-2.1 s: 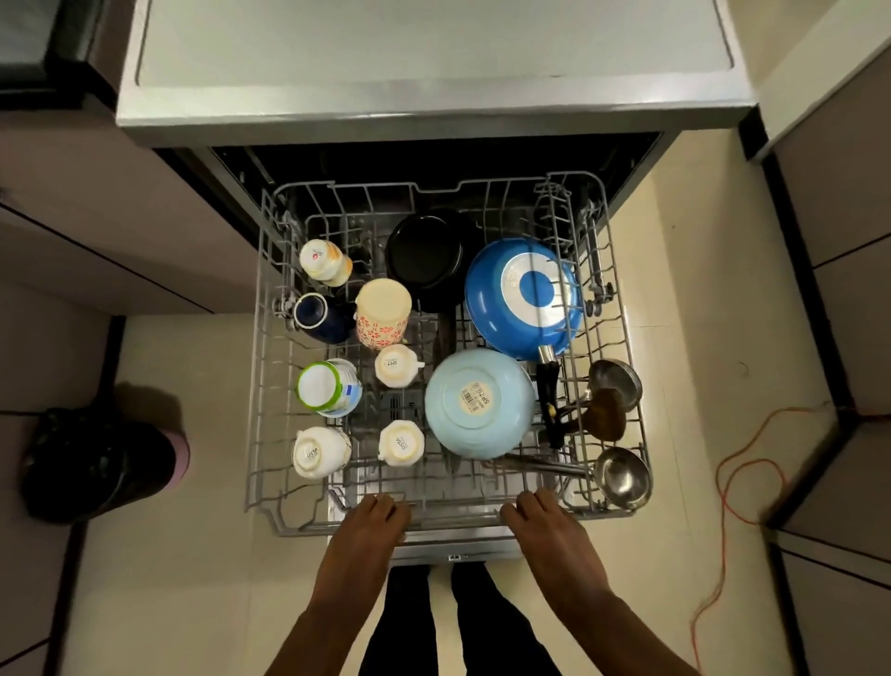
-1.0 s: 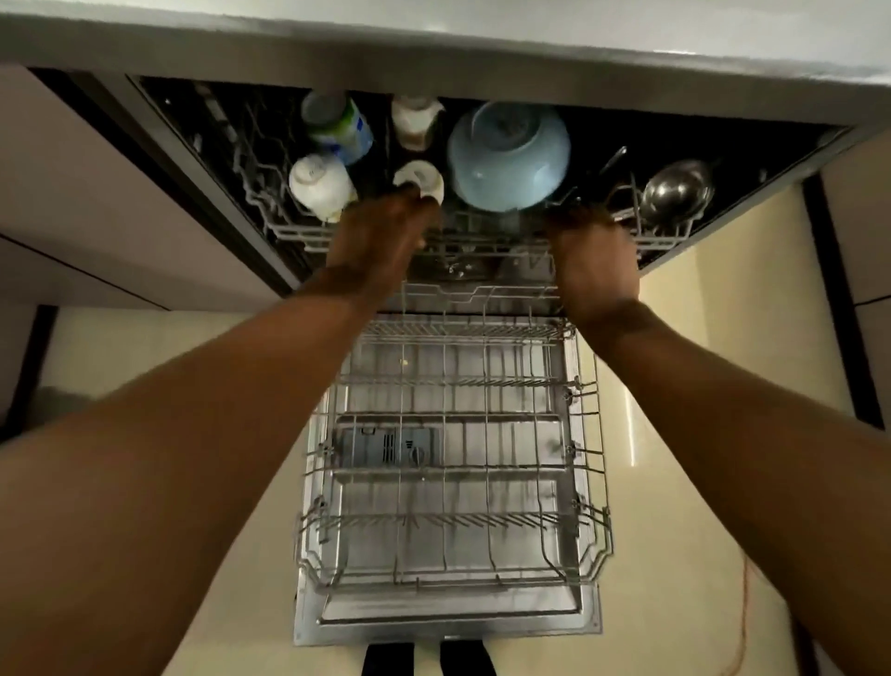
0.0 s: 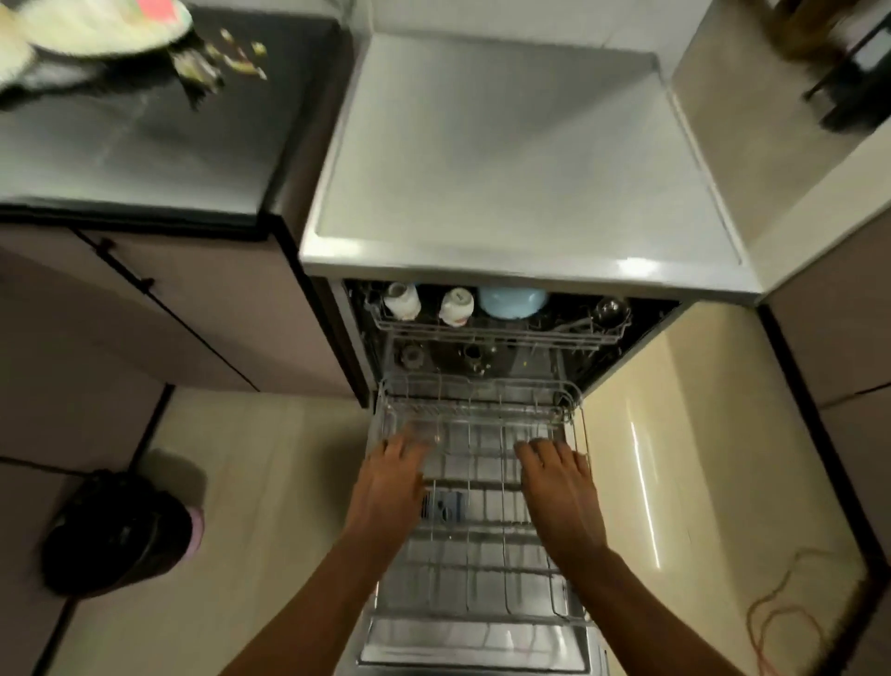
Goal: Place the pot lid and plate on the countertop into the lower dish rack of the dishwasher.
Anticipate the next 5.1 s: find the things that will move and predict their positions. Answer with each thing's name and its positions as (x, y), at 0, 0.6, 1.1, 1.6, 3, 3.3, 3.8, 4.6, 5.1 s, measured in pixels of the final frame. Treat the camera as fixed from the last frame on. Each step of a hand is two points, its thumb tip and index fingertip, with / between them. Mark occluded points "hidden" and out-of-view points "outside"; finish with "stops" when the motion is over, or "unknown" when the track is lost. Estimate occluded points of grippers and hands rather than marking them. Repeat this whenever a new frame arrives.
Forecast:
left hand: (418, 478)/(432, 438) (170, 486)/(153, 418) outside outside outside outside outside outside outside
right hand: (535, 499)/(521, 457) (409, 500)/(403, 438) outside outside outside outside outside outside outside

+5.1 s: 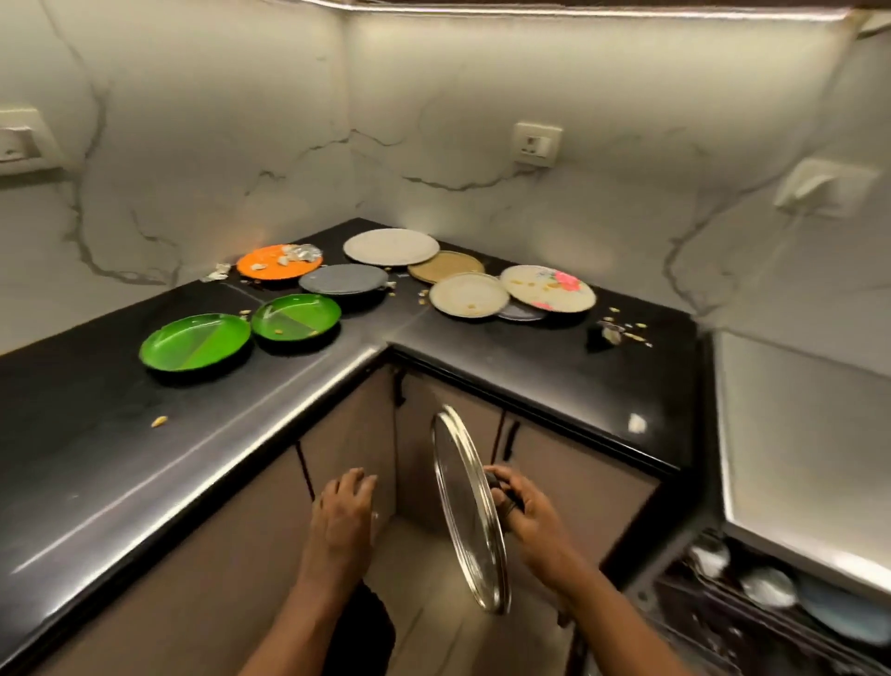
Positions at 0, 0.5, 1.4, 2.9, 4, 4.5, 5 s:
glass pot lid with black knob: (471, 509) outside outside outside stops
left hand: (375, 546)/(376, 495) (541, 636)/(549, 595) outside outside (489, 451)/(501, 434) (405, 355)/(408, 332) (386, 329)/(368, 301)
right hand: (490, 497)/(478, 476) outside outside outside (582, 535)/(573, 516) (494, 390)/(488, 376) (427, 321)/(420, 310)

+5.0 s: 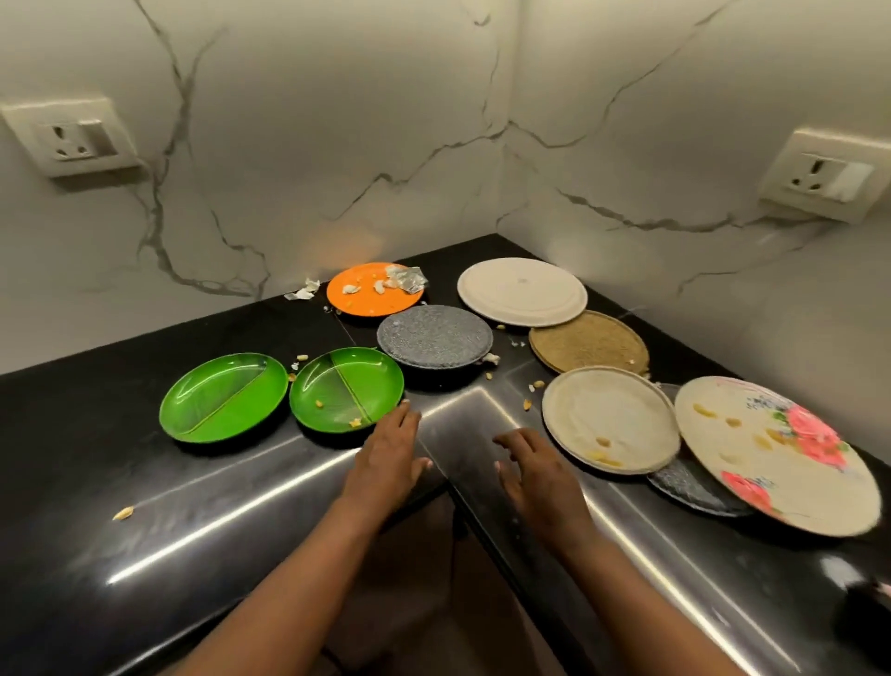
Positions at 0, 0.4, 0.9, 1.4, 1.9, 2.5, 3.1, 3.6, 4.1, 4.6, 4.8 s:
grey speckled plate: (434, 336) (434, 336) (439, 331) (446, 314) (566, 495) outside hidden hidden hidden hidden hidden
left hand: (430, 459)/(418, 404) (441, 464)/(442, 390) (440, 462)/(443, 390) (434, 455)/(440, 397) (439, 542)/(462, 505) outside outside unknown
right hand: (498, 467)/(493, 443) (469, 404)/(464, 366) (457, 355)/(453, 345) (485, 354)/(477, 333) (604, 583)/(608, 562) outside unknown

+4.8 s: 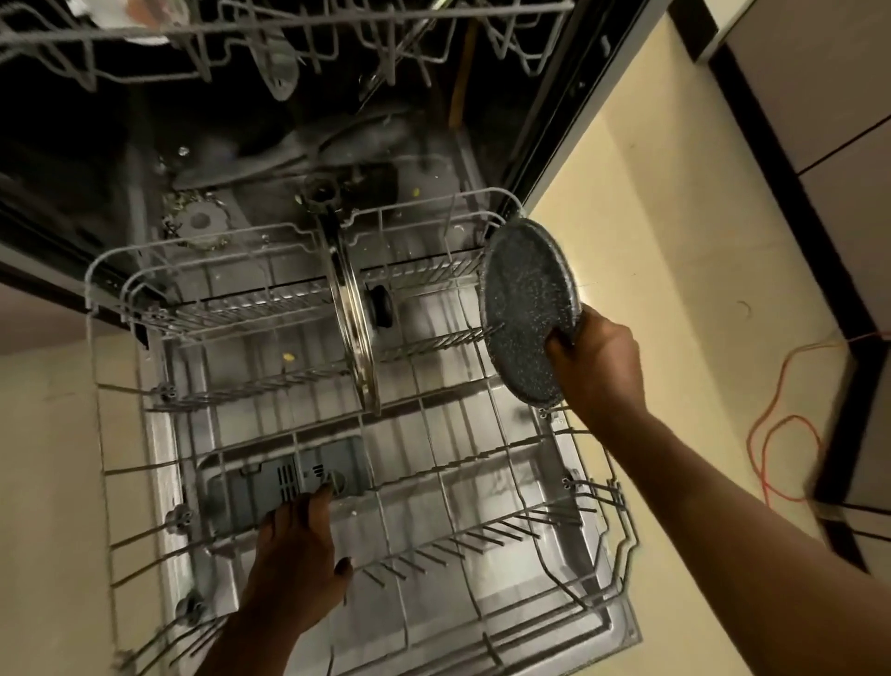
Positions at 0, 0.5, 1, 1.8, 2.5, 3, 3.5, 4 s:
grey speckled plate: (529, 311) (524, 271) stops
left hand: (351, 598)/(326, 505) (345, 612)/(325, 505) (290, 651)/(292, 554) unknown
right hand: (555, 339)/(550, 329) (533, 277)/(572, 265) (486, 599)/(507, 526) unknown

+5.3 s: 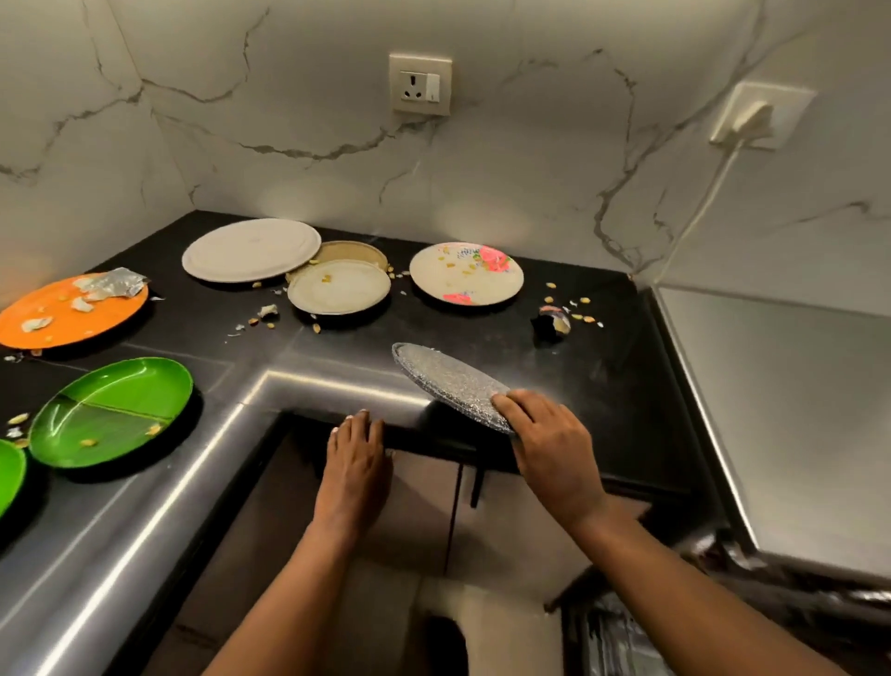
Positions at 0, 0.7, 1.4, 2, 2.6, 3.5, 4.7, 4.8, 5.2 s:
grey speckled plate: (454, 386) outside outside outside (647, 672) stops
left hand: (380, 470)/(374, 436) outside outside outside outside outside (379, 360)/(359, 332) (398, 347)/(377, 313) (408, 365)/(395, 326)
right hand: (516, 430)/(497, 399) outside outside outside outside outside (439, 375)/(433, 356) (447, 346)/(445, 329) (482, 287)/(509, 303)

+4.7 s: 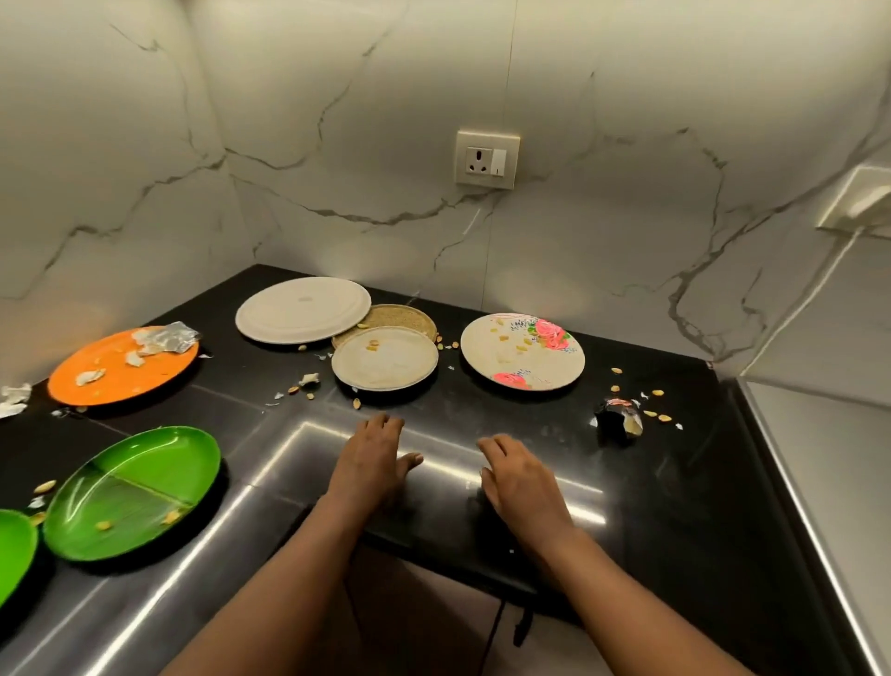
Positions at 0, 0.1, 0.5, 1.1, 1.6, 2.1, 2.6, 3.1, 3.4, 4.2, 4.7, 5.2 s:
white plate with pink roses: (522, 351) (522, 351) (522, 353) (574, 288) (581, 267) (647, 385) outside outside outside outside outside outside
left hand: (421, 453)/(401, 417) (442, 437)/(422, 394) (451, 454)/(440, 405) (449, 451)/(441, 400) (448, 450)/(443, 404) (465, 499)/(475, 469) outside outside outside outside outside outside
right hand: (487, 477)/(481, 454) (497, 441)/(496, 420) (537, 368)/(567, 387) (611, 292)/(615, 294) (621, 283)/(628, 289) (709, 439)/(710, 438) outside unknown

